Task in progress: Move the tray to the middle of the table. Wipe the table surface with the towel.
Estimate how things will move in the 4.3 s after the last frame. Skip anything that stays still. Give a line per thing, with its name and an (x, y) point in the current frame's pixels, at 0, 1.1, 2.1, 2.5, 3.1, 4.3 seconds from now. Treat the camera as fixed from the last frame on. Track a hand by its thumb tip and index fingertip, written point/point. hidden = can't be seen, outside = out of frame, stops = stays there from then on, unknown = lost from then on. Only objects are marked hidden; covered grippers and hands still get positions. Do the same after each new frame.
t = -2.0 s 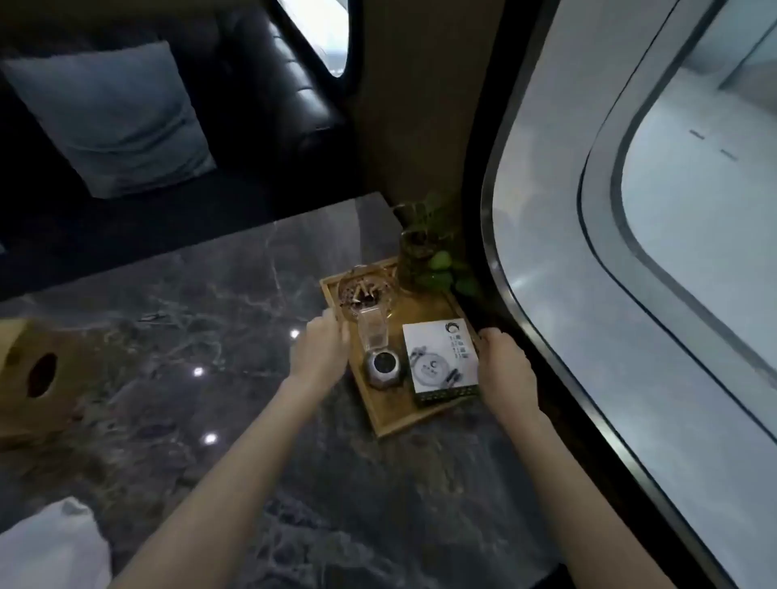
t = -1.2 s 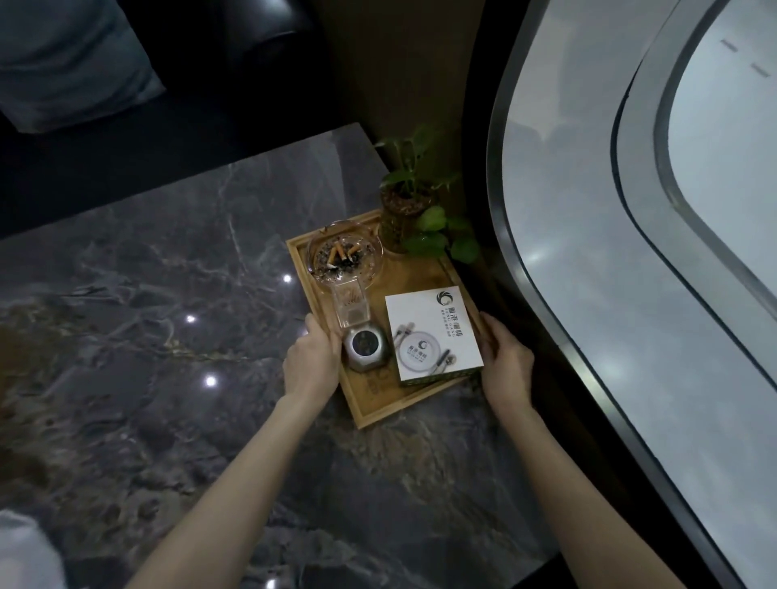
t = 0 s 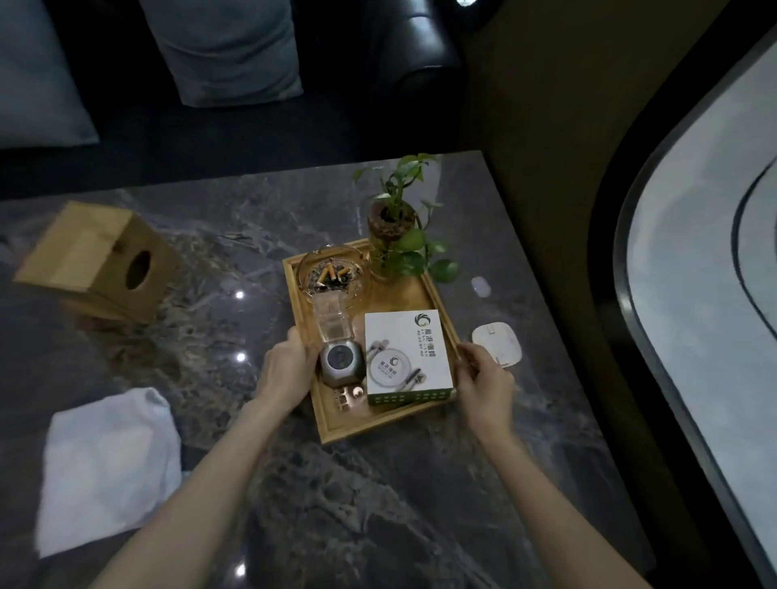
wooden tray with plant, ashtray and small items: (370, 336) (304, 358) stops
white folded towel: (109, 468) (109, 468) (153, 452) (148, 450) (146, 451) (552, 318)
left hand: (312, 336)/(301, 340) (240, 364)/(231, 360) (89, 468)/(46, 439) (92, 466)/(44, 436) (36, 448)/(90, 445) (435, 344)/(425, 327)
right hand: (462, 363)/(458, 345) (391, 404)/(387, 390) (131, 436)/(162, 383) (110, 413)/(124, 405) (66, 422)/(73, 417) (584, 293)/(566, 289)

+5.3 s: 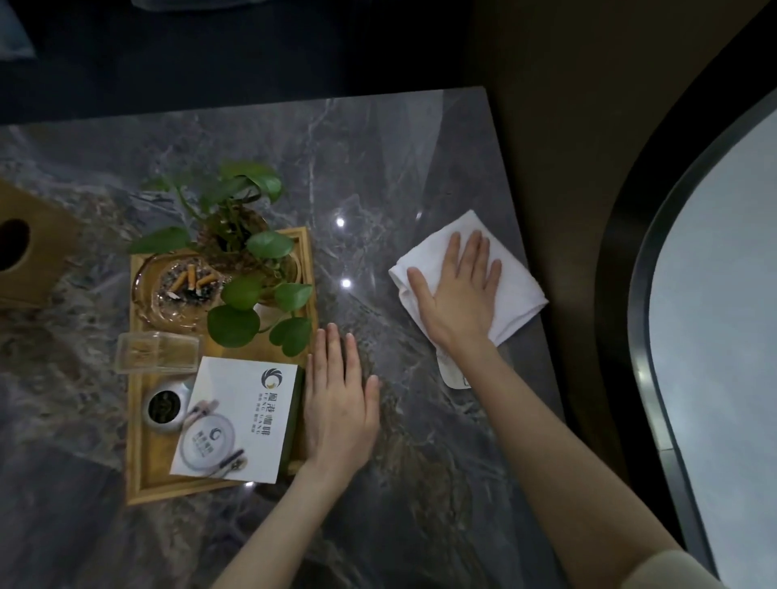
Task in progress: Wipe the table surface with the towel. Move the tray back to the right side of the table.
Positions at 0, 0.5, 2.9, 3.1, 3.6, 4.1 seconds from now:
white folded towel: (469, 283) (423, 314) (37, 564) outside (7, 448) (20, 445)
left hand: (371, 365)/(343, 337) (369, 372)/(337, 332) outside outside outside outside
right hand: (414, 269)/(461, 233) (360, 327)/(393, 266) (139, 431)/(98, 442) outside (32, 412)/(30, 440) (52, 410)/(74, 387)

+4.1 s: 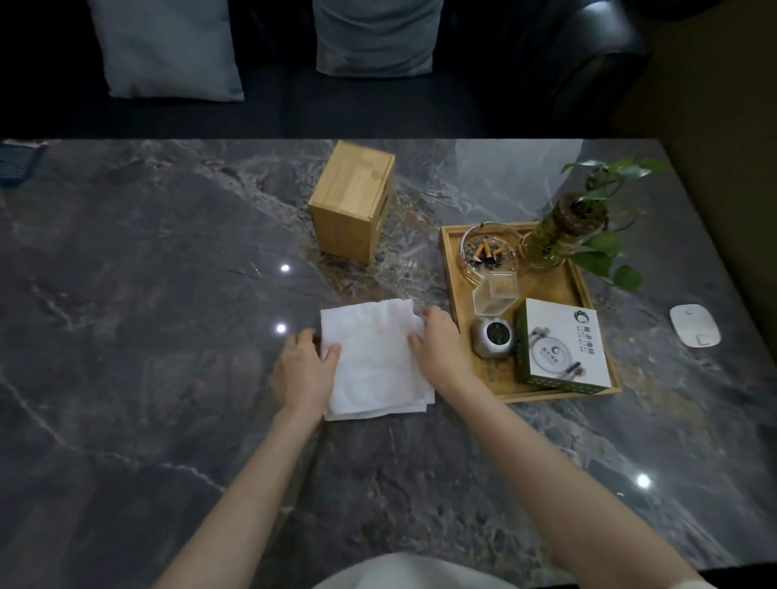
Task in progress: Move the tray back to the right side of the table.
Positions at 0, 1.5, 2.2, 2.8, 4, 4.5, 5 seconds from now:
wooden tray with plant, ashtray and small items: (526, 308) (530, 310) (538, 308) (666, 302) (691, 304) (711, 306) (707, 306)
white folded towel: (375, 358) (354, 359) stops
left hand: (334, 342)/(316, 340) (471, 315)/(455, 318) (476, 313)/(463, 322) (612, 304)/(597, 314) (634, 309)/(612, 305) (645, 360)/(612, 329) (648, 361)/(631, 324)
right hand: (416, 329)/(420, 316) (587, 306)/(591, 311) (598, 307)/(600, 319) (732, 307)/(729, 307) (762, 312)/(739, 310) outside/(769, 397) (755, 378)/(751, 393)

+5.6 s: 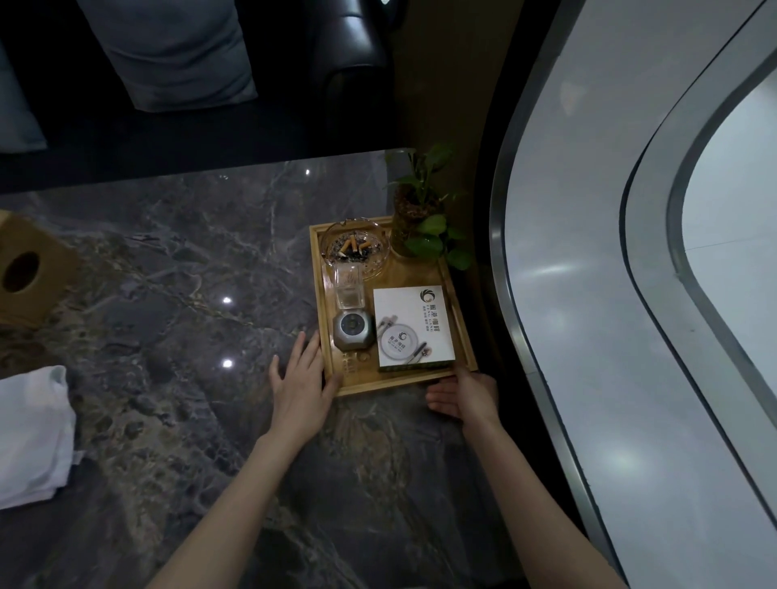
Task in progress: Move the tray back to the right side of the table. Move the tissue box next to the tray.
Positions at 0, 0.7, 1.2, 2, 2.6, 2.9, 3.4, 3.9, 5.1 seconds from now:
wooden tissue box: (29, 270) (29, 270) (29, 270) (29, 270) (29, 270) (29, 270) (29, 270) (29, 270) (82, 277)
left hand: (341, 365)/(329, 331) (340, 357)/(321, 319) (339, 351)/(321, 313) (335, 355)/(320, 313) (350, 364)/(335, 316) (349, 365)/(334, 317) (347, 358)/(332, 318) (227, 358)/(235, 358) outside
right hand: (453, 361)/(436, 388) (450, 355)/(434, 381) (450, 350)/(435, 376) (451, 351)/(435, 376) (461, 350)/(440, 373) (461, 351)/(439, 374) (455, 357)/(438, 376) (295, 356)/(294, 372) (43, 261)/(36, 225)

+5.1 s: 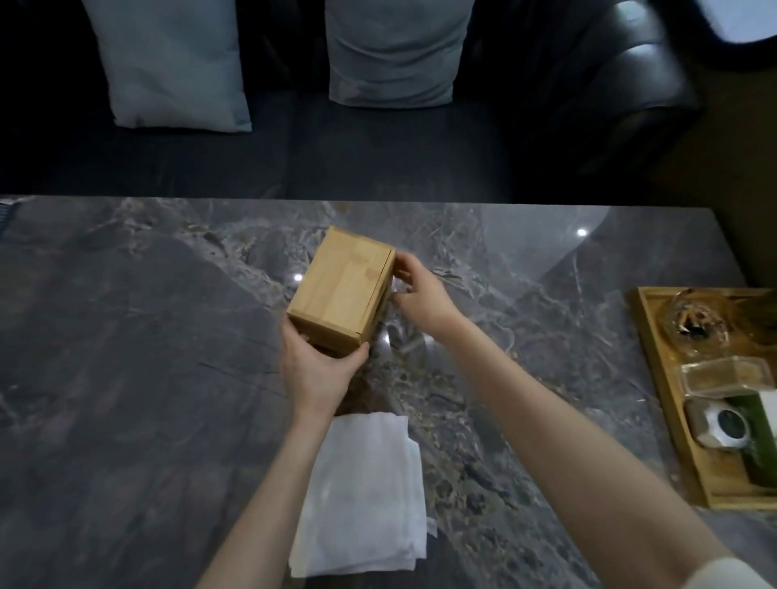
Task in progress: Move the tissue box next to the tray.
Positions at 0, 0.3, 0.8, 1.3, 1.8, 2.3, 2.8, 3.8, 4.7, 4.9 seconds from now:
wooden tissue box: (344, 291) (369, 287) (520, 335) (751, 506) outside outside outside (762, 541) (776, 548) outside
left hand: (368, 343)/(297, 302) (396, 354)/(328, 300) (585, 474)/(521, 361) outside outside outside outside outside outside outside
right hand: (396, 299)/(386, 257) (439, 295)/(424, 255) (682, 388)/(651, 354) outside outside outside outside outside outside outside

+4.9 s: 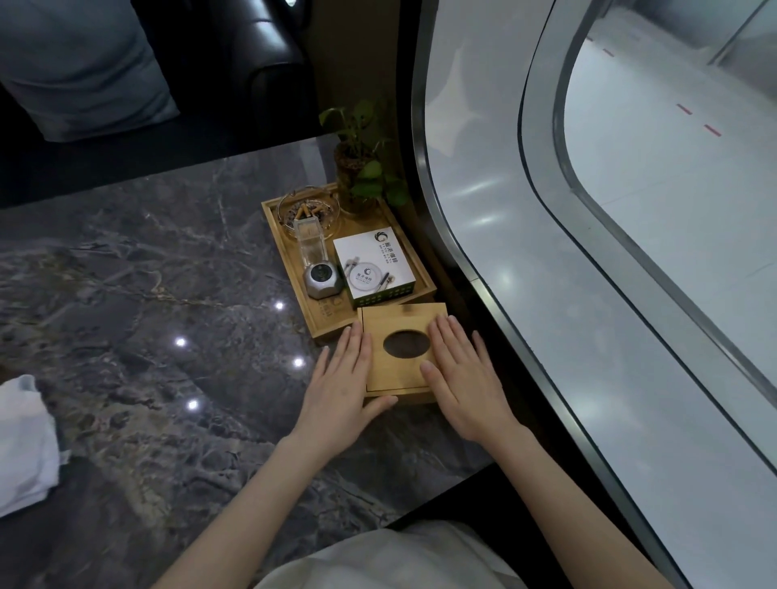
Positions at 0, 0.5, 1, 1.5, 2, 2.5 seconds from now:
wooden tissue box: (407, 351) (416, 337) (420, 332) stops
left hand: (398, 389)/(366, 321) (417, 371)/(379, 312) (423, 368)/(383, 310) (426, 367)/(382, 311) (432, 363)/(386, 311) (433, 364)/(387, 311)
right hand: (424, 359)/(430, 317) (432, 328)/(435, 302) (427, 325)/(429, 300) (429, 321)/(429, 297) (427, 316)/(428, 294) (430, 312)/(427, 292)

